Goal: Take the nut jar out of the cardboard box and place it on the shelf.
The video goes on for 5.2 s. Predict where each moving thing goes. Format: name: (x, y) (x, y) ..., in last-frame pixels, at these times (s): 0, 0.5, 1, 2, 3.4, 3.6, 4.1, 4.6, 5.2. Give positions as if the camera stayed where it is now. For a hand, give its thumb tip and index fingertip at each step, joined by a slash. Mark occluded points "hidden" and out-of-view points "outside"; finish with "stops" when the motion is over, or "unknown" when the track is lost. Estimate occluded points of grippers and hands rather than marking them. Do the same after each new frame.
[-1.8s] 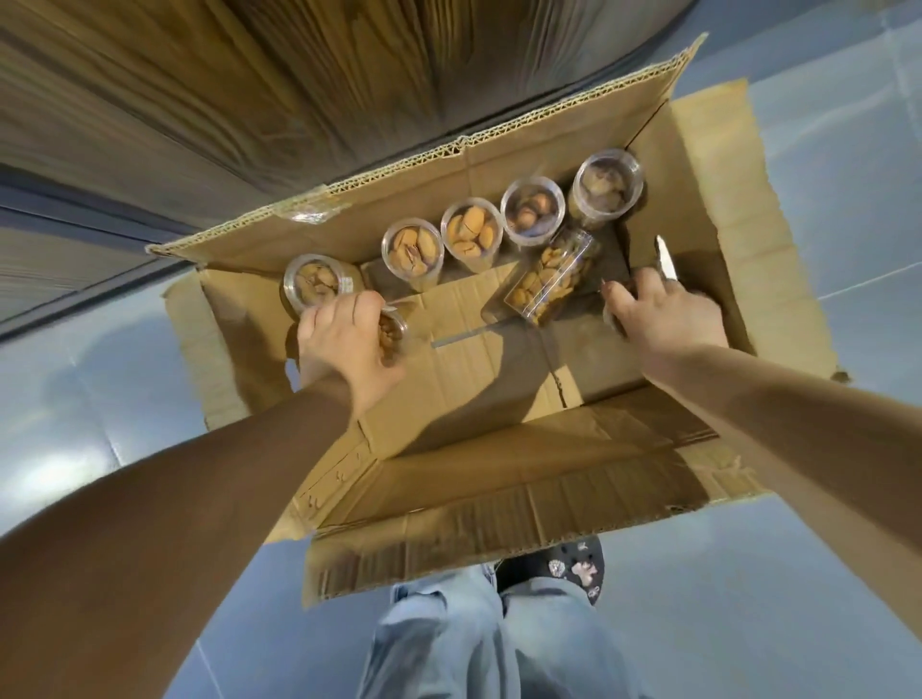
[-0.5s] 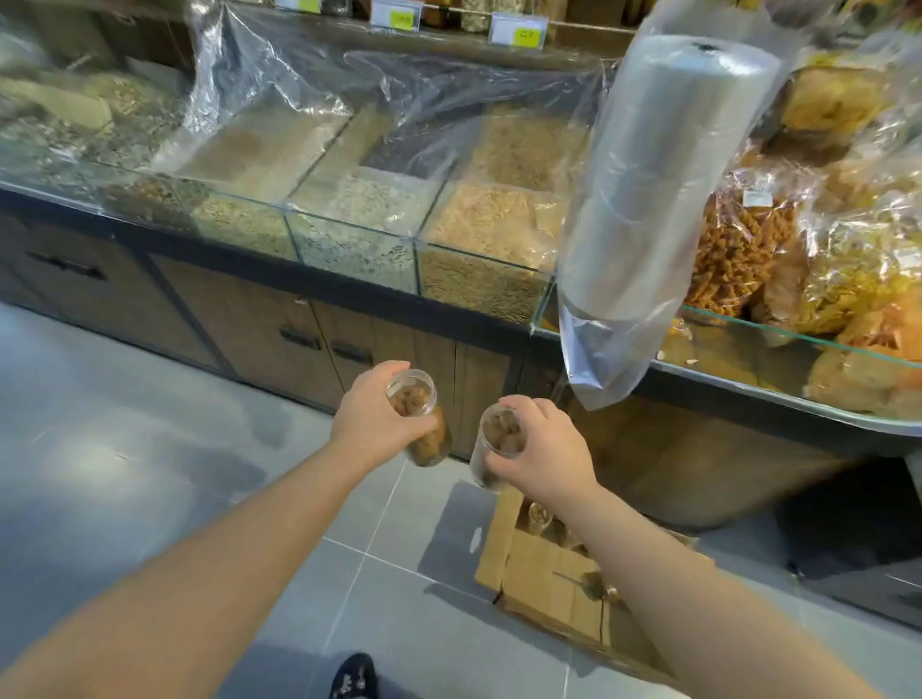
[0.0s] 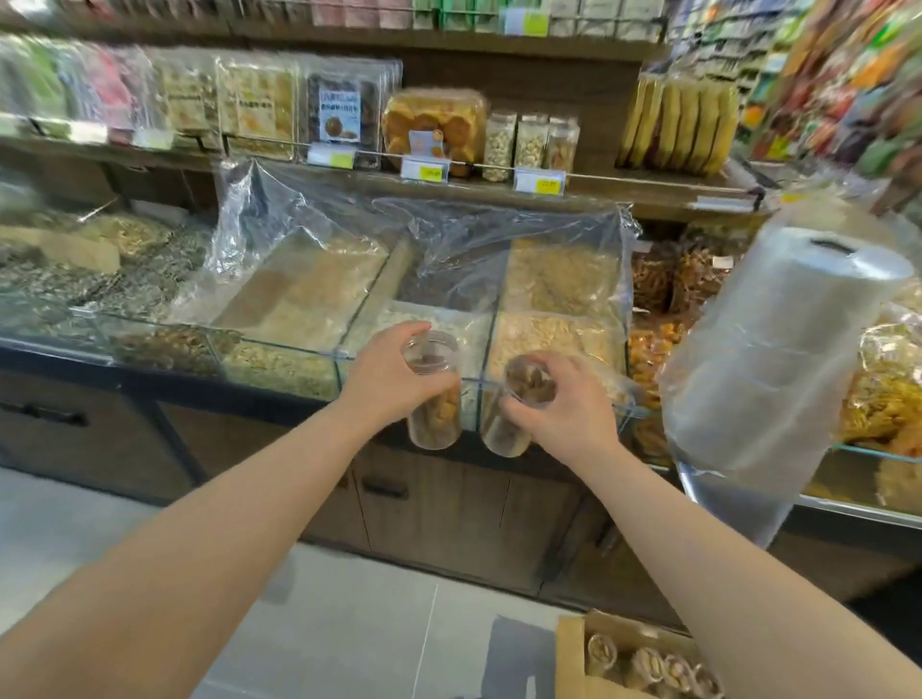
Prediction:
clear jar of brown nuts: (434, 392) (451, 237) (486, 178) (565, 152) (586, 154) stops
clear jar of brown nuts: (516, 406) (521, 254) (540, 184) (585, 134) (567, 119) (567, 119) hidden hidden hidden
left hand: (459, 373)/(431, 320) (471, 210)/(454, 176) (506, 154)/(500, 133) (581, 128)/(577, 115) (561, 199)/(556, 203) (535, 258)/(532, 260) (513, 464)/(519, 463) outside (730, 692)/(718, 692)
right hand: (503, 396)/(522, 356) (510, 232)/(527, 212) (535, 171)/(548, 156) (579, 128)/(585, 123) (591, 170)/(593, 178) (570, 214)/(572, 221) (569, 472)/(575, 477) outside outside

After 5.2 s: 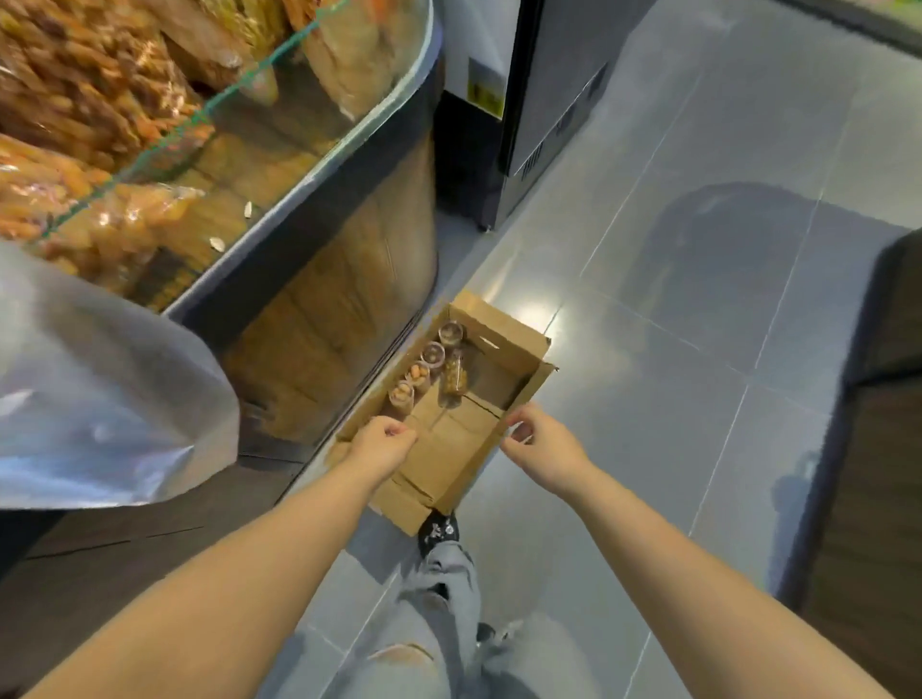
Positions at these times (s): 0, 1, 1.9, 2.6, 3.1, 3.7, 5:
clear labelled jar of nuts: hidden (368, 431) (407, 415) (310, 663) outside hidden hidden
clear jar of pecans: (401, 398) (401, 398) (462, 384) (379, 576) outside hidden hidden
left hand: (416, 430)/(410, 446) (384, 415)/(353, 438) (426, 409)/(402, 400) outside/(234, 664) unknown
right hand: (500, 434)/(502, 423) (420, 402)/(415, 383) (460, 401)/(466, 369) (375, 661)/(345, 552) unknown

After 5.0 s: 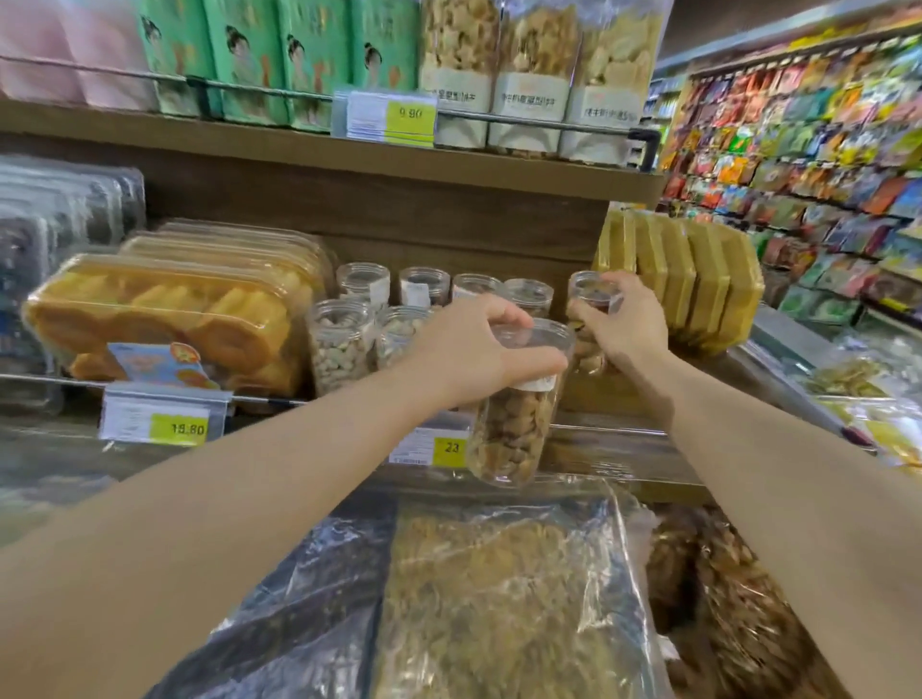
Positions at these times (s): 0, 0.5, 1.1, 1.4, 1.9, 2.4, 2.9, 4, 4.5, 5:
clear labelled jar of nuts: (519, 404) (596, 368) (602, 379) stops
left hand: (567, 354)/(538, 319) (651, 308)/(618, 278) (636, 368)/(631, 332) (649, 409)/(644, 398) outside unknown
right hand: (573, 296)/(602, 273) (626, 310)/(650, 285) (690, 344)/(701, 320) (704, 387)/(715, 374) outside unknown

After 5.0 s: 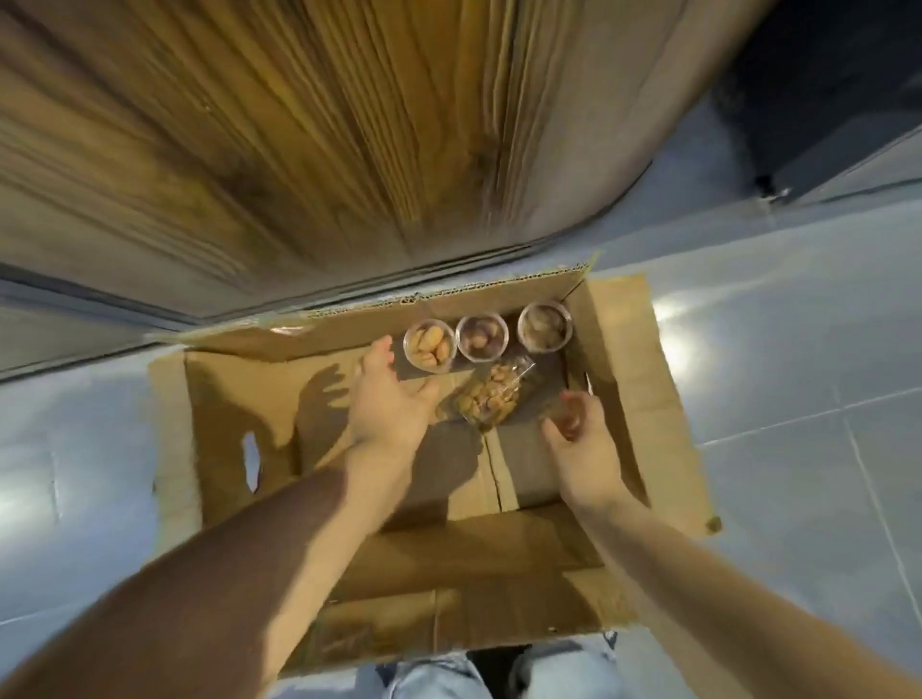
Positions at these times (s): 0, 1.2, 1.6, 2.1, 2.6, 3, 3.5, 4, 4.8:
clear jar of pecans: (429, 346) (319, 473) hidden hidden hidden hidden hidden hidden hidden
clear jar of almonds: (493, 393) (551, 471) hidden hidden hidden hidden hidden hidden hidden
left hand: (434, 378)/(386, 337) (379, 486)/(298, 416) unknown
right hand: (537, 417)/(552, 393) (500, 481)/(578, 445) unknown

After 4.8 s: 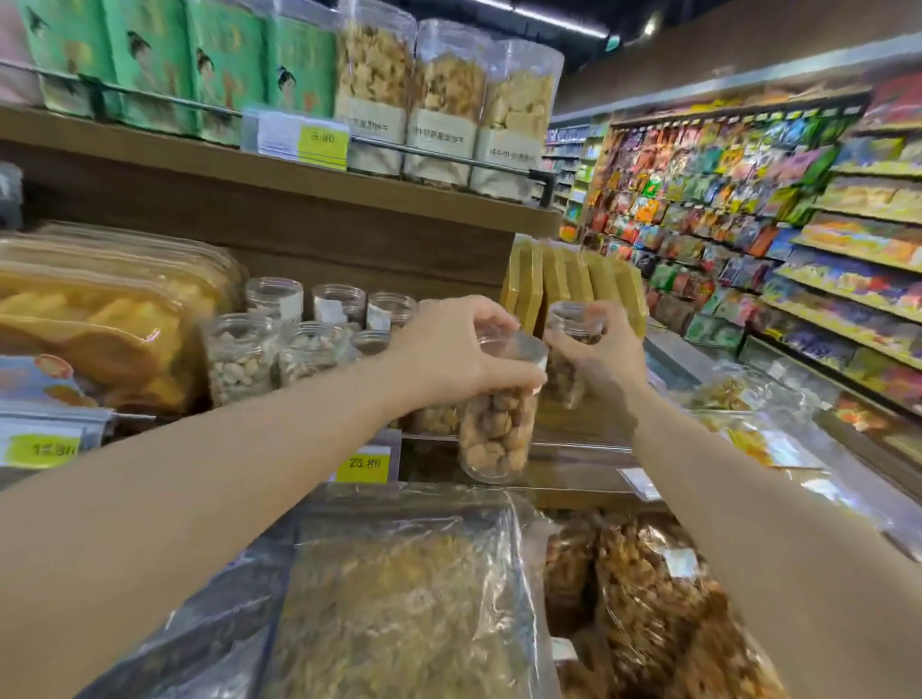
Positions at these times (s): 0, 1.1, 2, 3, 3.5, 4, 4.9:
clear jar of pecans: (501, 408) (565, 401) (559, 411) stops
clear jar of almonds: (569, 353) hidden (463, 445) hidden hidden hidden hidden
left hand: (548, 373)/(524, 323) (618, 391)/(580, 360) outside unknown
right hand: (548, 329)/(582, 313) (640, 397)/(645, 376) outside unknown

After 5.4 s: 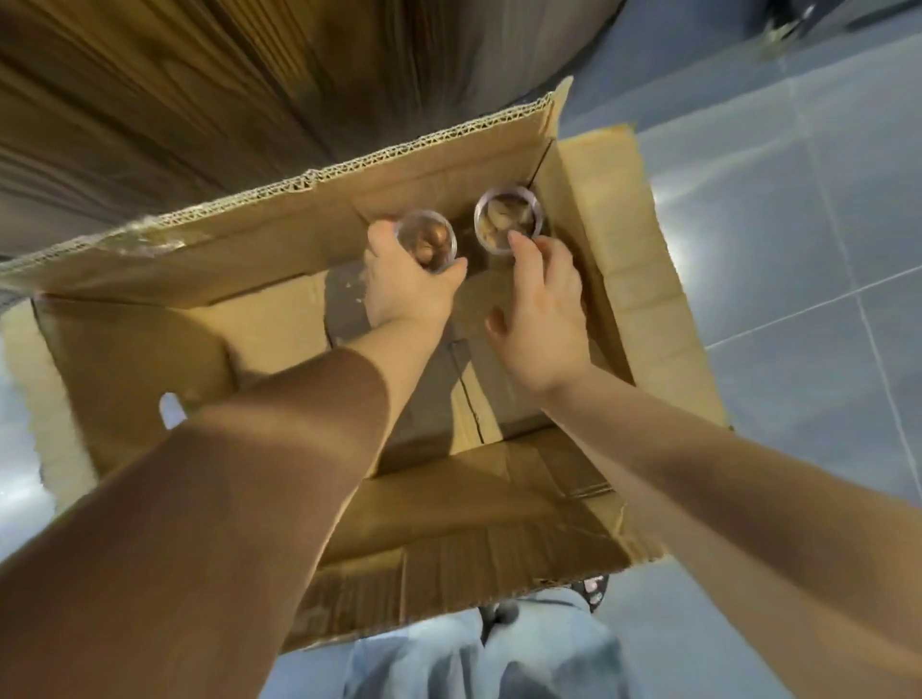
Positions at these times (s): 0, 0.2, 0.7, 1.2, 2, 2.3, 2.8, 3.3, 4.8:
clear jar of round dark nuts: (425, 242) (407, 261) (343, 318) outside hidden hidden hidden hidden hidden
clear jar of brown nuts: (507, 222) (503, 219) (433, 274) (442, 498) hidden hidden hidden hidden hidden
left hand: (466, 258)/(399, 231) (445, 275)/(382, 241) (381, 334)/(322, 296) (106, 535)/outside unknown
right hand: (496, 313)/(515, 239) (489, 277)/(501, 196) (431, 305)/(437, 258) (326, 697)/(458, 381) unknown

